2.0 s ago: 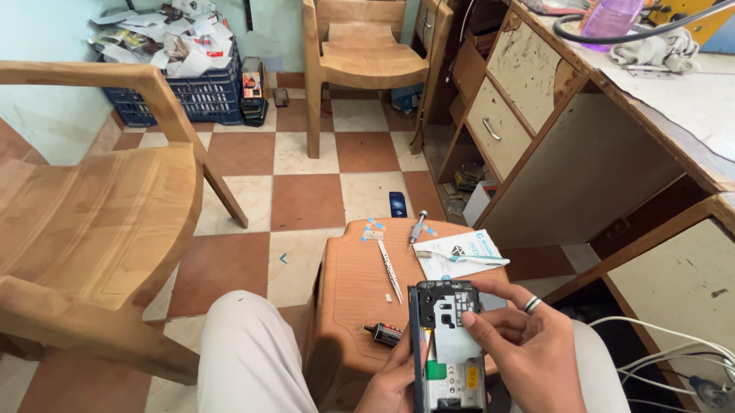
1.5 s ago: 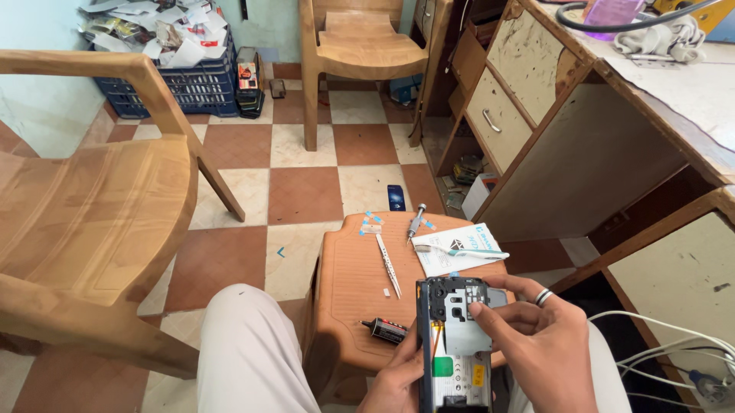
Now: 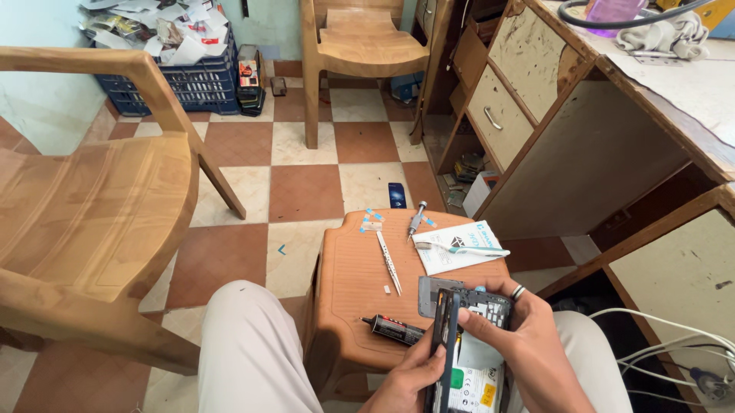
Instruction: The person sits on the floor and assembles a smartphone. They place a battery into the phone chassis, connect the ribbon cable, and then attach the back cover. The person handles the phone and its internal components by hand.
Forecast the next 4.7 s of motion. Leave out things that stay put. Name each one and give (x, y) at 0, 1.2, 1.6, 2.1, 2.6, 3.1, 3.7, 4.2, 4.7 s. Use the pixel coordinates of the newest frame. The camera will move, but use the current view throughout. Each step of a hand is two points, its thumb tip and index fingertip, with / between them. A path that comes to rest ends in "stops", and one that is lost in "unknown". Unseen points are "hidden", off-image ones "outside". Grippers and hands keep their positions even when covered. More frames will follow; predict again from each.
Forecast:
opened smartphone chassis: (474, 358) (467, 352) (445, 341) (431, 341) (435, 338) (439, 339) (439, 341) (441, 341) (433, 339)
black plastic phone mid-frame: (442, 352) (431, 347) (438, 341) (441, 341) (442, 338) (439, 339) (439, 341) (442, 340) (433, 339)
left hand: (440, 346)/(454, 321) (438, 339)/(458, 309) (423, 326)/(433, 298) (416, 325)/(416, 295) (419, 324)/(421, 293) (420, 323)/(424, 292) (408, 314)/(425, 287) (415, 319)/(428, 291) (406, 316)/(423, 288)
right hand: (459, 308)/(468, 292) (489, 310)/(486, 310) (487, 355)/(488, 346) (471, 400)/(450, 377) (478, 379)/(483, 346) (474, 380)/(480, 346) (473, 380)/(480, 346) (474, 380)/(480, 360) (468, 384)/(470, 389)

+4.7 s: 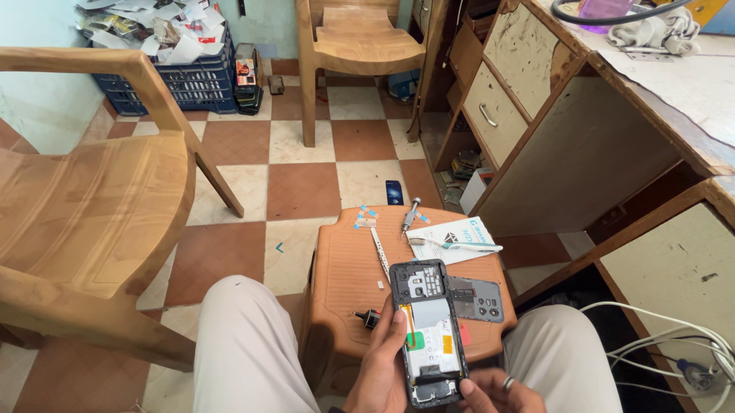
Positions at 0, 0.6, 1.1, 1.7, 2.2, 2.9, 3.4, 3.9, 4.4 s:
opened smartphone chassis: (428, 334) (421, 327) (428, 330) (419, 338) (461, 392) (473, 405) (447, 386) (436, 374) (425, 359)
black plastic phone mid-frame: (428, 334) (421, 327) (428, 330) (419, 338) (461, 392) (473, 405) (447, 386) (436, 374) (425, 359)
left hand: (400, 311)/(417, 283) (394, 310)/(408, 281) (398, 314)/(409, 293) (394, 314)/(402, 301) (439, 374)/(459, 360) (447, 398)/(448, 405) (429, 366)/(446, 358) (417, 349)/(429, 335) (402, 341)/(415, 325)
right hand: (464, 379)/(466, 384) (456, 381)/(448, 393) (412, 395)/(423, 349) (455, 378)/(449, 394) (499, 349)/(484, 366) (478, 353)/(473, 376) (485, 355)/(469, 360) (466, 361)/(455, 356) (461, 366)/(448, 365)

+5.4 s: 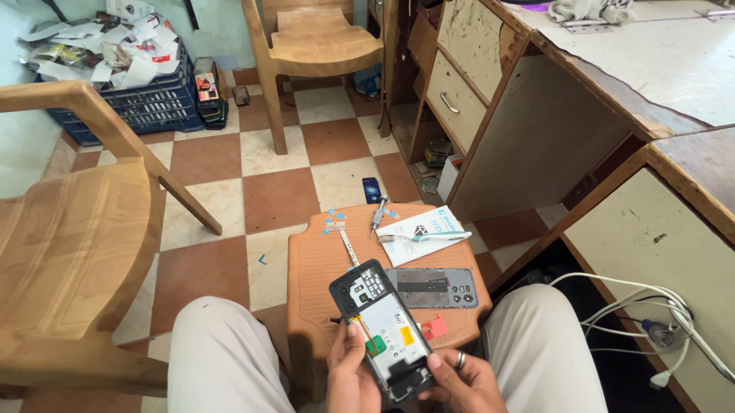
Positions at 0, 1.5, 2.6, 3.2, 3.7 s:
opened smartphone chassis: (385, 330) (420, 383) (394, 369) (382, 357) (374, 348)
black plastic phone mid-frame: (385, 330) (420, 383) (394, 369) (382, 357) (374, 348)
left hand: (352, 326)/(363, 304) (406, 342)/(420, 361) (372, 324)/(392, 338) (354, 320)/(375, 332) (340, 316)/(359, 317)
right hand: (439, 355)/(421, 359) (453, 351)/(435, 362) (423, 389)/(411, 388) (423, 404)/(411, 404) (422, 395)/(414, 399)

